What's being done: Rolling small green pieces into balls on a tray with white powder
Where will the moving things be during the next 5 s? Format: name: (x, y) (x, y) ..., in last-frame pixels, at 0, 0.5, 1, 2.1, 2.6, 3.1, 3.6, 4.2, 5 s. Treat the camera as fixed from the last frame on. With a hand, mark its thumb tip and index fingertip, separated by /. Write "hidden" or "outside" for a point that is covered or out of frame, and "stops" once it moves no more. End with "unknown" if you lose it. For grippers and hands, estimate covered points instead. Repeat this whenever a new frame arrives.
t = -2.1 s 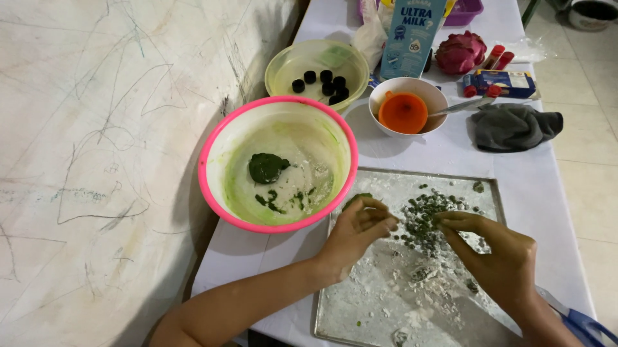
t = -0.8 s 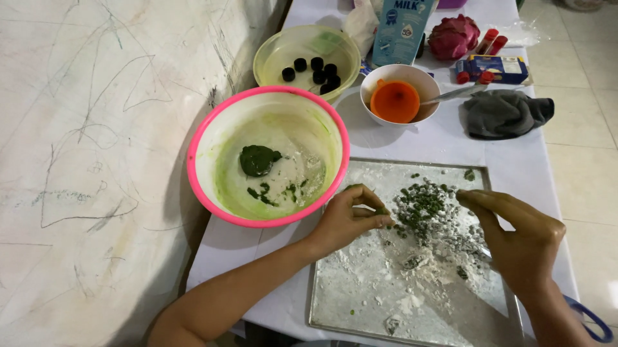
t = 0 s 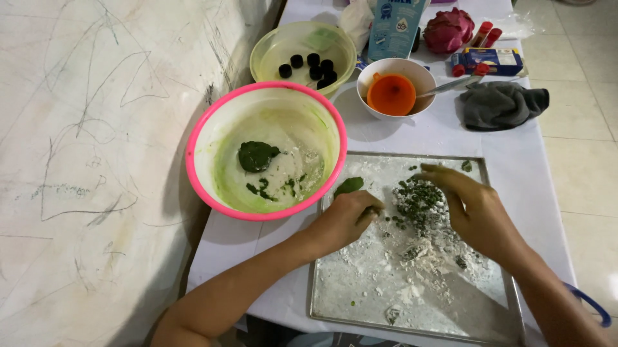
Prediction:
small piece of green dough: (372, 210) (369, 196) (367, 197) (366, 197) (367, 201) (368, 205) (372, 207) (391, 207) (389, 206)
pile of tiny green dough balls: (419, 201) (415, 199) (421, 212) (433, 214) (423, 213) (419, 214) (433, 215) (418, 204) (418, 204)
left hand: (377, 214)/(385, 211) (377, 198)/(388, 194) (375, 199)/(386, 193) (374, 200)/(385, 193) (379, 210)/(387, 193) (380, 209)/(388, 199) (386, 216)/(390, 195) (390, 215)/(398, 207) (388, 210)/(390, 199)
right hand: (446, 198)/(419, 173) (406, 211)/(414, 189) (417, 194)/(402, 182) (427, 186)/(418, 183) (420, 251)/(409, 190) (416, 207)/(405, 195) (445, 196)/(439, 176) (425, 207)/(420, 198) (429, 206)/(437, 215)

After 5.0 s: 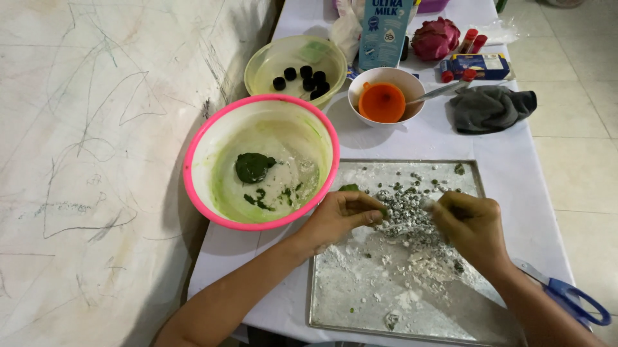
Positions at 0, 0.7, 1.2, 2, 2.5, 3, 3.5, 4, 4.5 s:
small piece of green dough: (382, 212) (381, 213) (387, 223) (384, 215) (384, 214) (384, 215) (389, 220) (394, 221) (392, 211)
left hand: (381, 215)/(383, 204) (384, 220)/(383, 204) (388, 233)/(392, 220) (385, 220)/(386, 211) (383, 222)/(384, 212) (384, 224)/(386, 214) (388, 224)/(389, 213) (392, 232)/(396, 221) (397, 223)/(398, 202)
right hand: (421, 210)/(429, 218) (421, 216)/(404, 223) (396, 228)/(396, 223) (405, 224)/(414, 214) (410, 224)/(412, 217) (410, 220)/(408, 212) (416, 204)/(408, 202) (420, 211)/(422, 203) (417, 214)/(420, 208)

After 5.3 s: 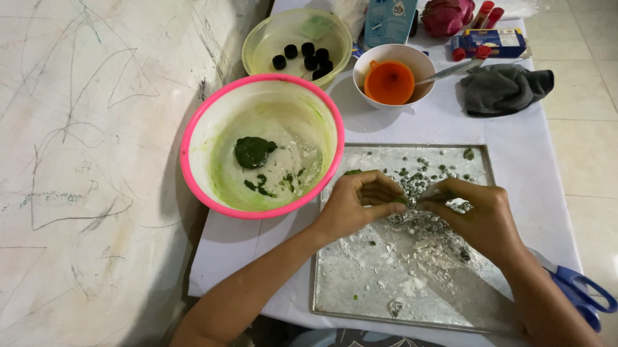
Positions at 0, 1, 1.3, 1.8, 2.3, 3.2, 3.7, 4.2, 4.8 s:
left hand: (405, 213)/(403, 194) (406, 213)/(389, 183) (406, 218)/(399, 198) (406, 215)/(402, 200) (406, 213)/(408, 201) (404, 213)/(407, 196) (402, 206)/(403, 192) (403, 214)/(401, 192) (405, 210)/(404, 197)
right hand: (421, 207)/(424, 197) (417, 215)/(419, 202) (419, 213)/(429, 206) (425, 210)/(428, 204) (435, 196)/(426, 187) (427, 203)/(426, 196) (448, 187)/(438, 176) (415, 216)/(410, 200) (414, 214)/(419, 209)

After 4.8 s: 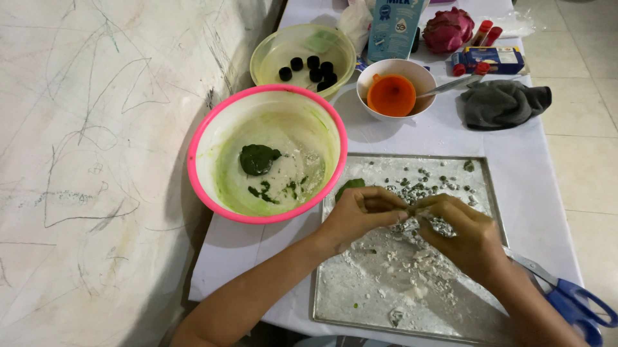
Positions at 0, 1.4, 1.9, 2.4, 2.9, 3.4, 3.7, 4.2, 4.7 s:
right hand: (415, 223)/(420, 218) (428, 218)/(422, 210) (426, 216)/(425, 205) (438, 203)/(428, 193) (409, 219)/(411, 213) (410, 226)/(414, 215) (419, 217)/(419, 208) (421, 216)/(417, 205) (414, 226)/(419, 217)

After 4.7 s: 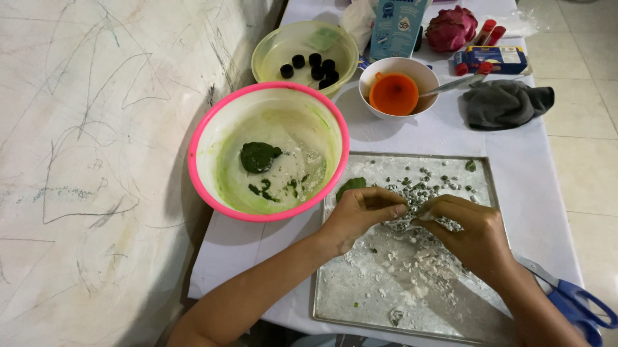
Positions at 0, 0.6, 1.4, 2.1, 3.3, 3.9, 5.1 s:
small piece of green dough: (403, 207) (408, 206) (406, 201) (412, 217) (412, 214) stops
left hand: (404, 213)/(404, 202) (403, 210)/(405, 201) (404, 210)/(408, 197) (411, 226)/(417, 215) (410, 223)/(414, 210) (408, 218)/(407, 208) (409, 214)/(416, 206)
right hand: (415, 225)/(421, 217) (421, 219)/(419, 207) (432, 213)/(425, 203) (425, 222)/(422, 214) (428, 213)/(429, 204) (435, 207)/(425, 195) (426, 216)/(425, 213)

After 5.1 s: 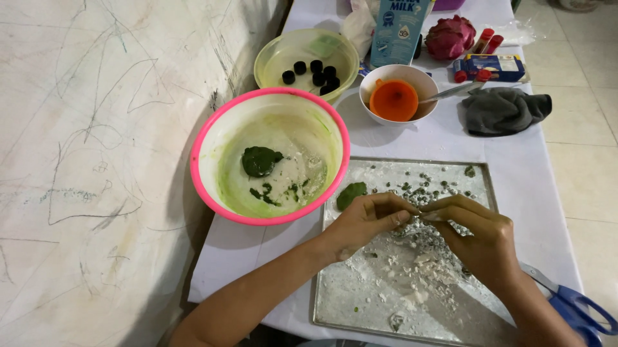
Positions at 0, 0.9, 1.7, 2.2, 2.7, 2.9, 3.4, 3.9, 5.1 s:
right hand: (426, 220)/(425, 217) (437, 213)/(425, 201) (419, 227)/(420, 216) (427, 221)/(422, 212) (444, 211)/(423, 196) (432, 215)/(423, 198) (418, 222)/(413, 210) (423, 223)/(425, 216) (429, 216)/(431, 209)

